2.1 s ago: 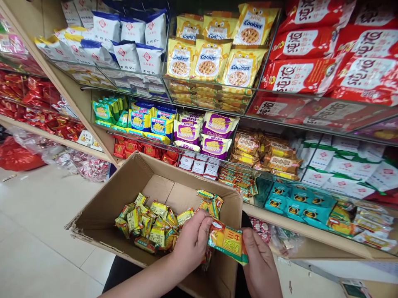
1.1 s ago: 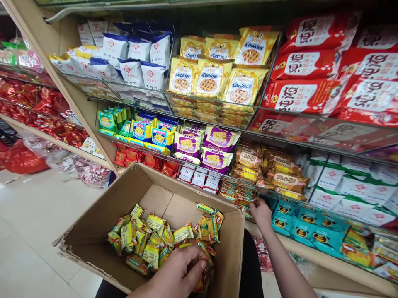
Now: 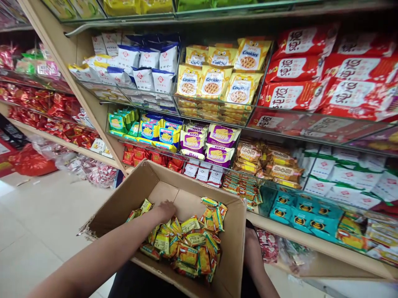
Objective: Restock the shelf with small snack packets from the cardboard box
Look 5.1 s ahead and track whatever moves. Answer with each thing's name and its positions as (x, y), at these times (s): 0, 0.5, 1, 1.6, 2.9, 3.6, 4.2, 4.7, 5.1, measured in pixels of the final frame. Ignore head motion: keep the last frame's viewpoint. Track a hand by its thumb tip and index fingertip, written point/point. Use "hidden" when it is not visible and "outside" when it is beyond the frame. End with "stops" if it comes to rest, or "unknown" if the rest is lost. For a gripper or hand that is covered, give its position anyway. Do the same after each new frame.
yellow-green snack packet: (186, 223) (214, 237) (218, 238) (224, 253) (256, 198) hidden hidden hidden hidden
right hand: (237, 237)/(232, 235) (245, 234)/(236, 228) (233, 227)/(231, 232) (233, 233)/(237, 248) (253, 198)/(252, 192) (253, 222)/(253, 216) (247, 234)/(244, 231) (247, 233)/(244, 231) (246, 229)/(240, 227)

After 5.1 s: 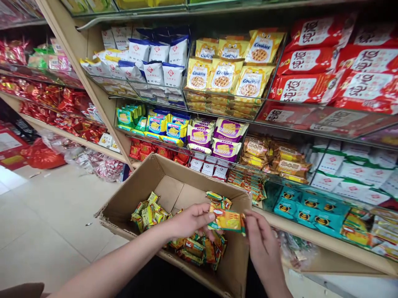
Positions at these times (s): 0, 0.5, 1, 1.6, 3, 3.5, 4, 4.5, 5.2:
yellow-green snack packet: (226, 220) (227, 223) (231, 232) (271, 193) hidden hidden hidden hidden hidden
yellow-green snack packet: (198, 213) (198, 213) (198, 213) (198, 213) hidden (200, 210) (229, 214) (227, 220) (225, 220)
left hand: (220, 215)/(219, 223) (213, 199)/(213, 215) (217, 203)/(214, 220) (214, 245)/(218, 249) (200, 225)/(202, 214) (204, 218)/(201, 208) (227, 201)/(219, 207) (216, 199)/(212, 212) (224, 223)/(223, 199)
right hand: (252, 219)/(246, 218) (243, 222)/(235, 226) (239, 236)/(240, 220) (270, 197)/(274, 192) (251, 232)/(249, 231) (251, 226)/(249, 225) (244, 209)/(237, 218) (246, 217)/(239, 226) (237, 227)/(240, 210)

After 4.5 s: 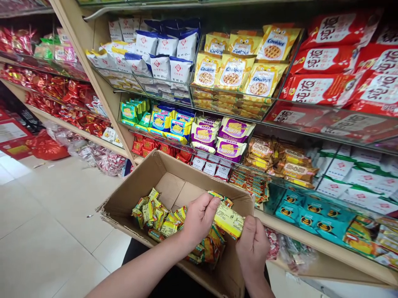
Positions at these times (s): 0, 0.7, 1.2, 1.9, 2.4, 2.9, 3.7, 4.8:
yellow-green snack packet: (229, 220) (226, 220) (238, 223) (271, 190) (263, 192) (263, 195) (262, 201) hidden
left hand: (219, 199)/(213, 212) (225, 224)/(225, 199) (232, 221)/(225, 216) (214, 247)/(219, 247) (213, 253)/(218, 253) (215, 257)/(220, 254) (215, 271)/(219, 263) (220, 198)/(219, 204)
right hand: (248, 219)/(240, 227) (238, 229)/(241, 211) (235, 229)/(237, 217) (273, 196)/(275, 192) (266, 197)/(266, 194) unknown

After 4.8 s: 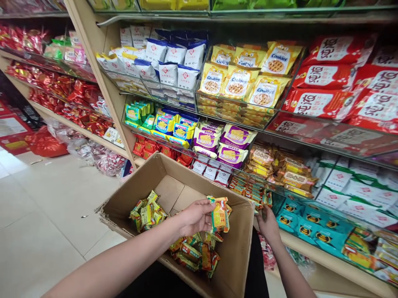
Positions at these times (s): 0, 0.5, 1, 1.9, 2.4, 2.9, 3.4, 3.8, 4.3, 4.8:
yellow-green snack packet: (219, 214) (230, 218) (224, 225) (234, 231) (246, 243) (259, 243) (275, 216) (270, 214) (268, 209) (264, 205)
left hand: (221, 204)/(219, 210) (225, 212)/(222, 210) (209, 208)/(213, 202) (220, 218)/(219, 206) (242, 257)/(237, 222) (234, 243)/(236, 232) (219, 245)/(223, 243) (216, 247)/(222, 244) (217, 251)/(222, 247) (217, 254)/(222, 249)
right hand: (259, 212)/(261, 206) (236, 207)/(232, 210) (241, 215)/(235, 224) (242, 234)/(237, 230) (250, 249)/(248, 236) (269, 241)/(271, 237) (275, 214)/(284, 216) (270, 212)/(274, 215) (271, 211)/(271, 209) (264, 204)/(268, 205)

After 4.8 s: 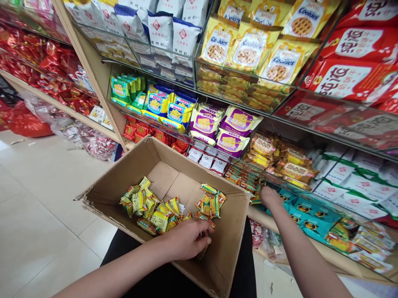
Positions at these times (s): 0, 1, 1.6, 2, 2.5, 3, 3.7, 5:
yellow-green snack packet: hidden hidden (206, 220) (228, 233) (231, 242) (251, 218) (264, 203) (261, 197)
right hand: (257, 192)/(261, 193) (250, 228)/(249, 229) (252, 231)/(250, 231) (244, 219)/(235, 227) (239, 244)/(235, 236) unknown

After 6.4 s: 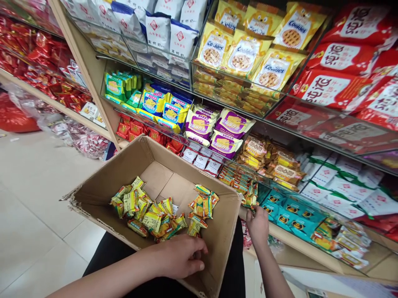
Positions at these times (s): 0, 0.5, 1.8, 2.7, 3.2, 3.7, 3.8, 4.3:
yellow-green snack packet: (251, 203) (250, 199) (251, 192) stops
left hand: (203, 268)/(210, 259) (202, 269)/(209, 259) (201, 270)/(207, 258) (200, 272)/(206, 259) (199, 274)/(205, 260) stops
right hand: (250, 209)/(253, 206) (256, 210)/(255, 205) (246, 205)/(246, 195) (244, 207)/(249, 196) (243, 211)/(249, 200) stops

